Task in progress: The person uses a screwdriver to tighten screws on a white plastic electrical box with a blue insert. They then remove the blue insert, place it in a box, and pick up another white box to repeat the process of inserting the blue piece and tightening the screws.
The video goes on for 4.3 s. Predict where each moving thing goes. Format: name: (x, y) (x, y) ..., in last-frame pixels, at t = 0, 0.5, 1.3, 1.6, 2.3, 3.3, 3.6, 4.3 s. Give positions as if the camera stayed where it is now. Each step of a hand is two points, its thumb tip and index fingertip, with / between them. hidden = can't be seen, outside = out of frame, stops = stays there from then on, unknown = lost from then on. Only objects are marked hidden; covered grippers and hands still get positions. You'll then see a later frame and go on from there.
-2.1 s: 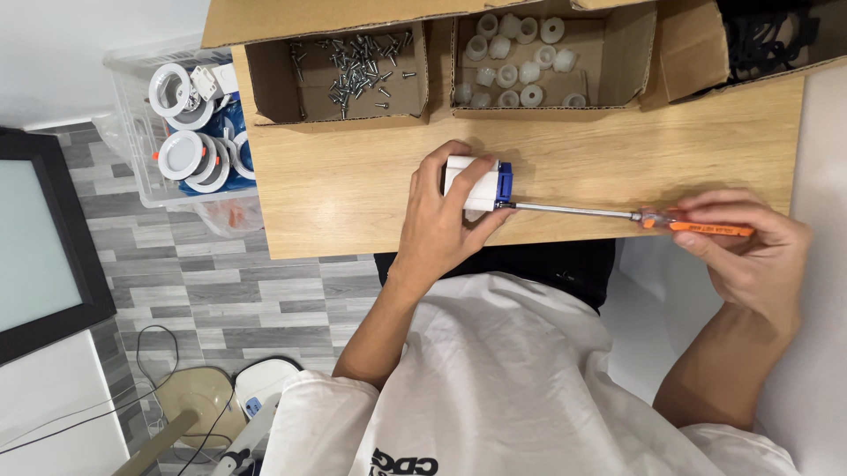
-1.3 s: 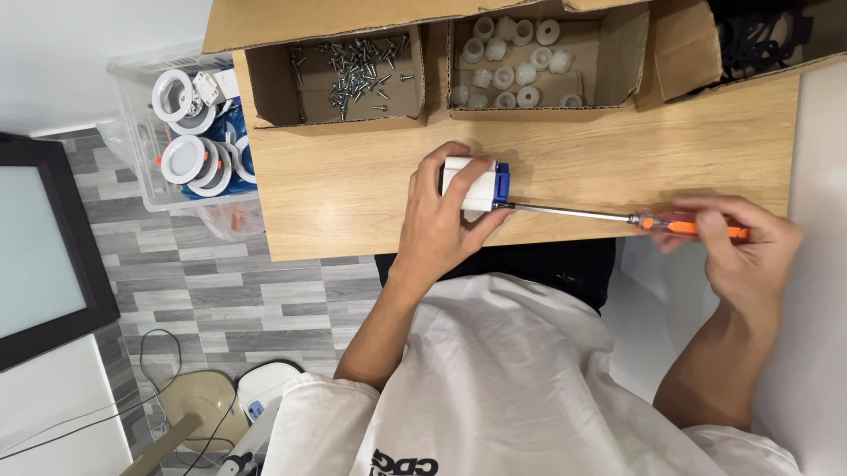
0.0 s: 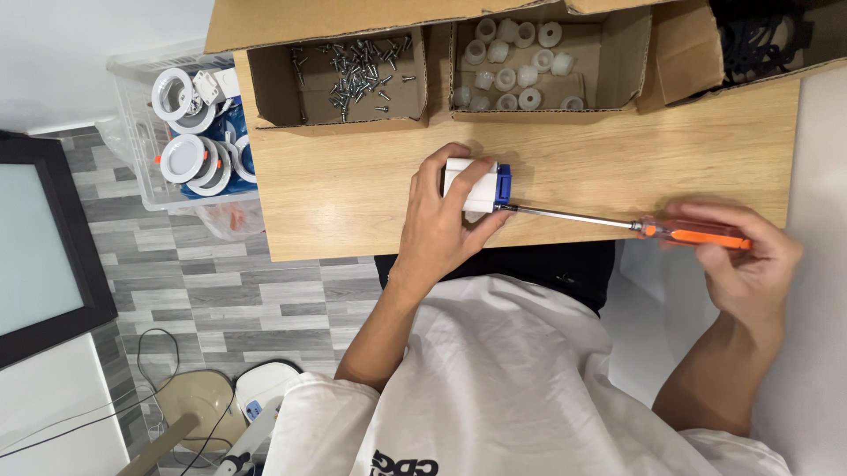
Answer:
orange-handled screwdriver: (637, 226) (638, 227) (634, 228) (636, 232) (635, 229) (648, 222) (565, 206) (566, 199)
small metal screw: (502, 206) (502, 207) (502, 208) (501, 209) (501, 208) (512, 197) (426, 174) hidden
left hand: (510, 207)/(487, 161) (510, 206)/(487, 160) (509, 207)/(486, 162) (509, 208)/(487, 162) (506, 207)/(487, 162) (439, 241)/(448, 185) (407, 197)/(438, 136) (399, 184)/(403, 156)
right hand: (698, 239)/(687, 209) (671, 251)/(695, 233) (673, 238)/(681, 212) (675, 248)/(692, 227) (671, 251)/(692, 234) (701, 252)/(724, 233) (628, 237)/(637, 220) (626, 232)/(632, 213)

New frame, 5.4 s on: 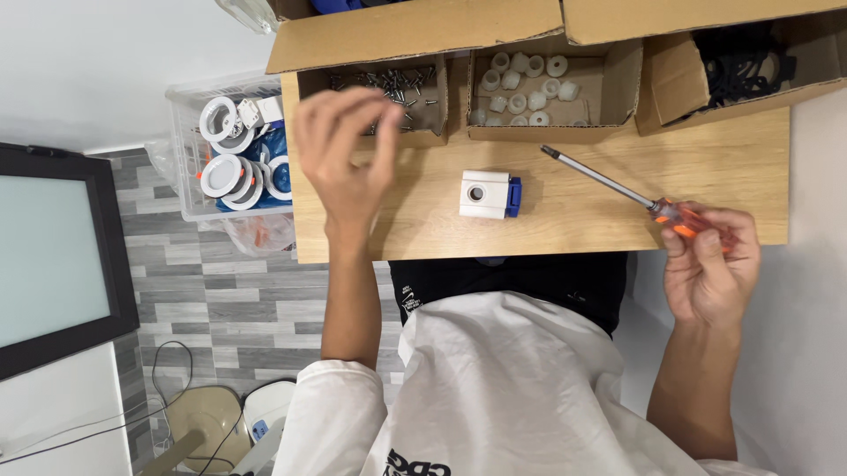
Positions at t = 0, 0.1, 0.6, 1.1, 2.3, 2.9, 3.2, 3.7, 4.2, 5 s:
orange-handled screwdriver: (639, 198) (643, 200) (666, 218) (651, 230) (636, 235) (635, 234) (631, 239) stops
left hand: (396, 103)/(389, 105) (450, 150)/(440, 146) (522, 236)/(504, 182) (523, 230)/(515, 195) (521, 225)/(517, 194) stops
right hand: (705, 232)/(709, 218) (722, 226)/(716, 215) (755, 225)/(747, 222) (731, 235)/(728, 231) (675, 259)/(688, 242) (684, 246)/(692, 236) (700, 226)/(681, 221) (680, 256)/(689, 232) (676, 264)/(698, 247) (704, 239)/(685, 234)

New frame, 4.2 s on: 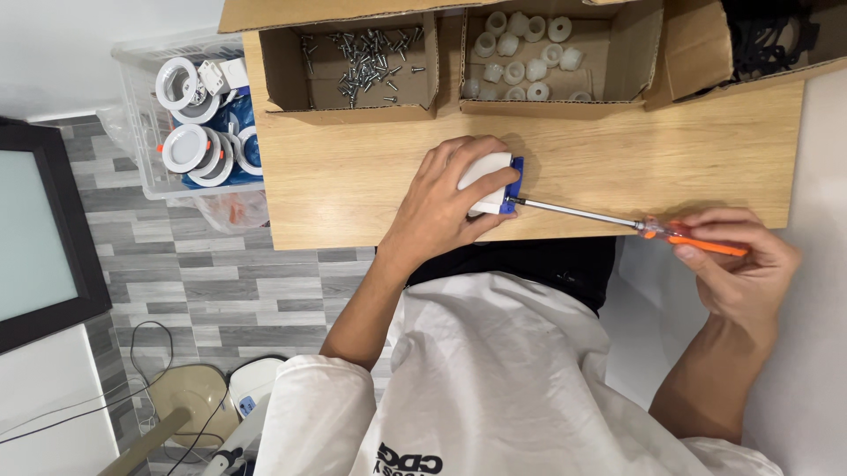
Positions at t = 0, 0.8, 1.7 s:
right hand: (676, 249)/(699, 232) (707, 224)/(686, 218) (679, 245)/(689, 227)

